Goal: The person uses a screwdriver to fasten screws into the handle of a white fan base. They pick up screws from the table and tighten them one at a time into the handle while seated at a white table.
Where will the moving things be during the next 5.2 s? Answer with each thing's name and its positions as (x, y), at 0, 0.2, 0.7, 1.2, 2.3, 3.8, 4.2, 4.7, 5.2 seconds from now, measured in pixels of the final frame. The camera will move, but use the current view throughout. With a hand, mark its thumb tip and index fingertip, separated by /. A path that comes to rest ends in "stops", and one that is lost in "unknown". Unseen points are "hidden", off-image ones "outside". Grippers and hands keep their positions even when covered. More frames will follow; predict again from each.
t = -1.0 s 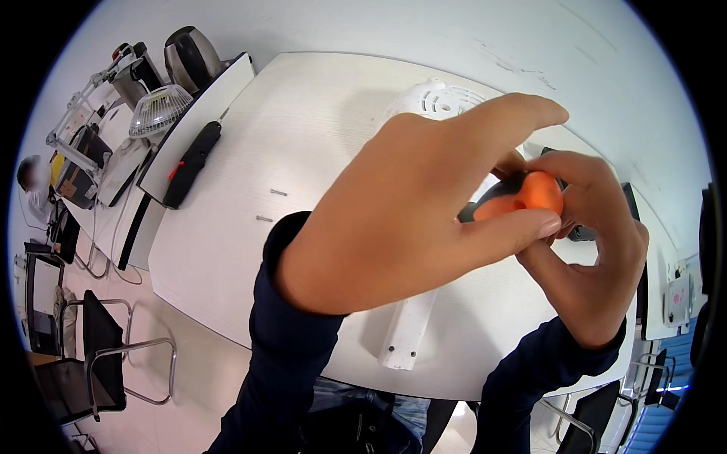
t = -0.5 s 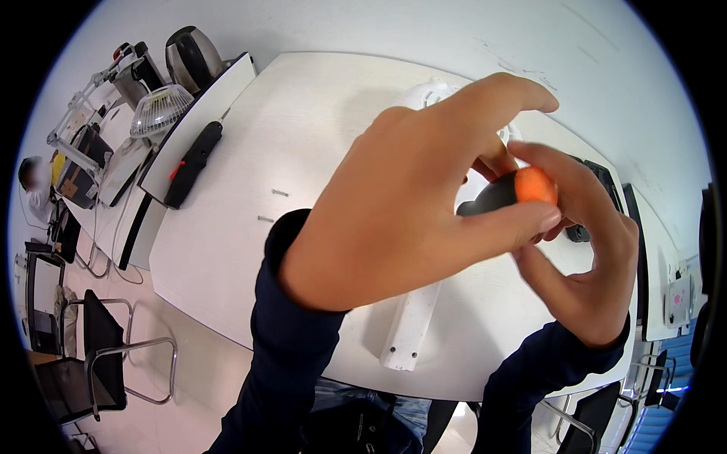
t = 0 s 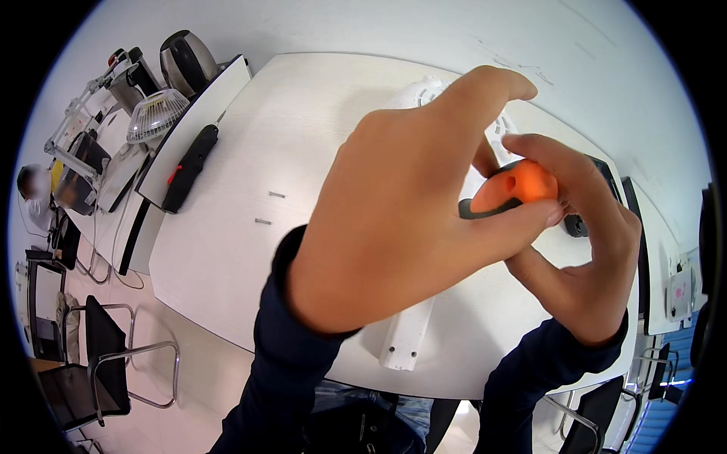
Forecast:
orange and black screwdriver: (503, 193) (503, 202) (503, 194) (498, 186) (500, 184) (492, 172) (499, 184) (491, 179) (514, 186)
left hand: (535, 213)/(514, 103) (539, 232)/(522, 120) (539, 223)/(512, 103) (532, 211)/(516, 80) (517, 213)/(523, 110) (504, 191)/(502, 90) (521, 209)/(528, 102) (513, 200)/(518, 100) (532, 204)/(522, 110)
right hand: (510, 232)/(524, 155) (508, 240)/(527, 165) (500, 229)/(519, 159) (512, 228)/(526, 157) (503, 216)/(520, 148) (490, 219)/(502, 135) (493, 212)/(497, 125) (494, 222)/(517, 148) (503, 212)/(525, 143)

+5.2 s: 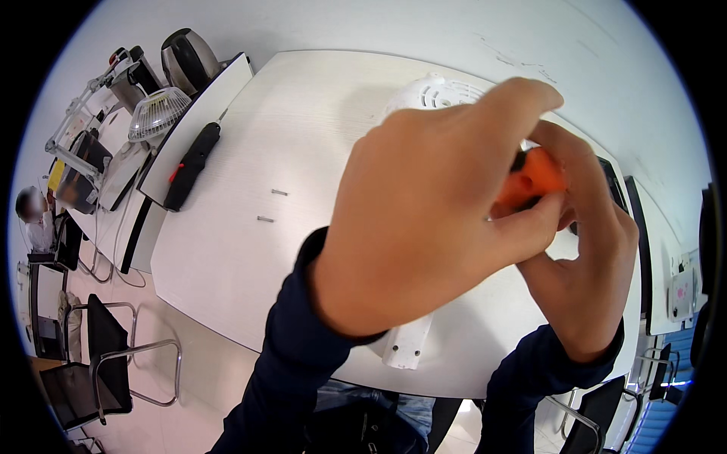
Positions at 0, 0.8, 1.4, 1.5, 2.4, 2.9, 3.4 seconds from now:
orange and black screwdriver: (520, 185) (514, 205) (527, 198) (517, 194) (520, 200) (528, 208) (523, 164)
left hand: (539, 203)/(529, 109) (543, 242)/(537, 130) (540, 222)/(530, 110) (535, 209)/(519, 103) (538, 236)/(524, 108) (539, 245)/(530, 121) (530, 191)/(506, 49)
right hand: (509, 211)/(532, 142) (502, 223)/(536, 172) (513, 220)/(540, 158) (516, 218)/(541, 157) (505, 226)/(531, 152) (509, 230)/(539, 180) (522, 202)/(542, 156)

